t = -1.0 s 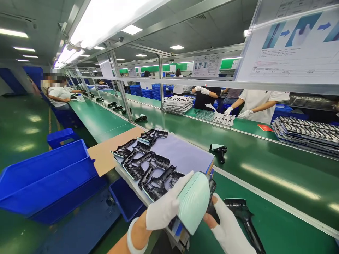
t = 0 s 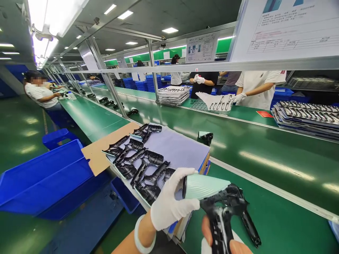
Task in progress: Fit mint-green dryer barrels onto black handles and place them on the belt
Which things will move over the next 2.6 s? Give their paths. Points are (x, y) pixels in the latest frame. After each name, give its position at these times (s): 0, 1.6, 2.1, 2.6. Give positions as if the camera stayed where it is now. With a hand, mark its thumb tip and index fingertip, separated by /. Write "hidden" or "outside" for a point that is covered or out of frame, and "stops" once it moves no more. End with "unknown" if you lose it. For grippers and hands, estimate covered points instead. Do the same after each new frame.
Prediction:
mint-green and black dryer shell half: (215, 194) (222, 192) (225, 196) (222, 197)
left hand: (198, 204)/(193, 172) (214, 194)/(200, 168) (228, 218)/(202, 167) (213, 197)/(199, 168)

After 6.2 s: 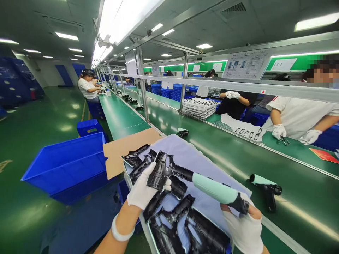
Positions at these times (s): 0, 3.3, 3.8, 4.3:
mint-green and black dryer shell half: (220, 192) outside outside outside
mint-green and black dryer shell half: (163, 170) outside outside hidden
left hand: (158, 166)/(164, 169) outside outside/(253, 253) outside/(256, 252)

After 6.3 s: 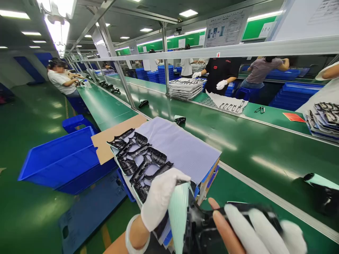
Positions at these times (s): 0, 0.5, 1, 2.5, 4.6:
mint-green and black dryer shell half: (199, 222) (255, 149) (249, 152) (204, 137) (204, 137)
mint-green and black dryer shell half: (191, 224) (255, 150) (250, 154) (204, 138) (204, 138)
mint-green and black dryer shell half: hidden hidden hidden (180, 200) (206, 206)
left hand: (180, 176)/(190, 184) (140, 173)/(142, 174) (142, 181)/(135, 199) (173, 180)/(189, 173) (170, 183)/(185, 174)

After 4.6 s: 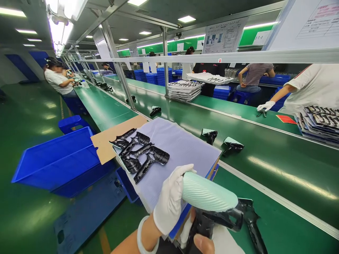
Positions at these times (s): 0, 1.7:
mint-green and black dryer shell half: (211, 198) (215, 214)
left hand: (180, 175)/(192, 168) (221, 233)/(198, 172)
right hand: (195, 234)/(193, 221) (214, 187)/(209, 190)

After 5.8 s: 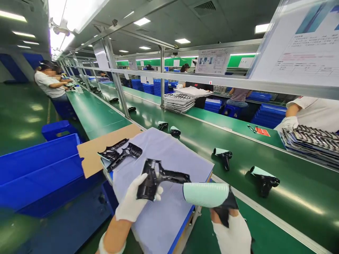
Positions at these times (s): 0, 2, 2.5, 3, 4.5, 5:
mint-green and black dryer shell half: (212, 196) (212, 225) (203, 218) (208, 211) (213, 225) (223, 236)
mint-green and black dryer shell half: (155, 178) (206, 222) (197, 220) (205, 212) (210, 235) (221, 248)
left hand: (157, 186)/(154, 175) (212, 231)/(211, 195) (207, 248)/(202, 195) (202, 231)/(193, 187) (203, 224)/(197, 191) (214, 248)/(202, 194)

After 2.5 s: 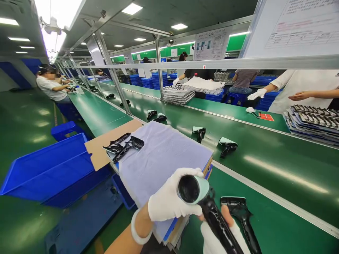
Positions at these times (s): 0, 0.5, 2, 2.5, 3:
mint-green and black dryer shell half: (200, 194) (205, 188) (211, 201) (216, 205) (215, 217)
mint-green and black dryer shell half: (195, 196) (202, 189) (208, 208) (214, 214) (210, 223)
left hand: (203, 216)/(198, 174) (197, 203)/(190, 169) (198, 196)/(194, 171) (207, 214)/(198, 173) (219, 232)/(201, 175)
right hand: (219, 209)/(192, 216) (222, 213)/(197, 219) (200, 215)/(191, 209) unknown

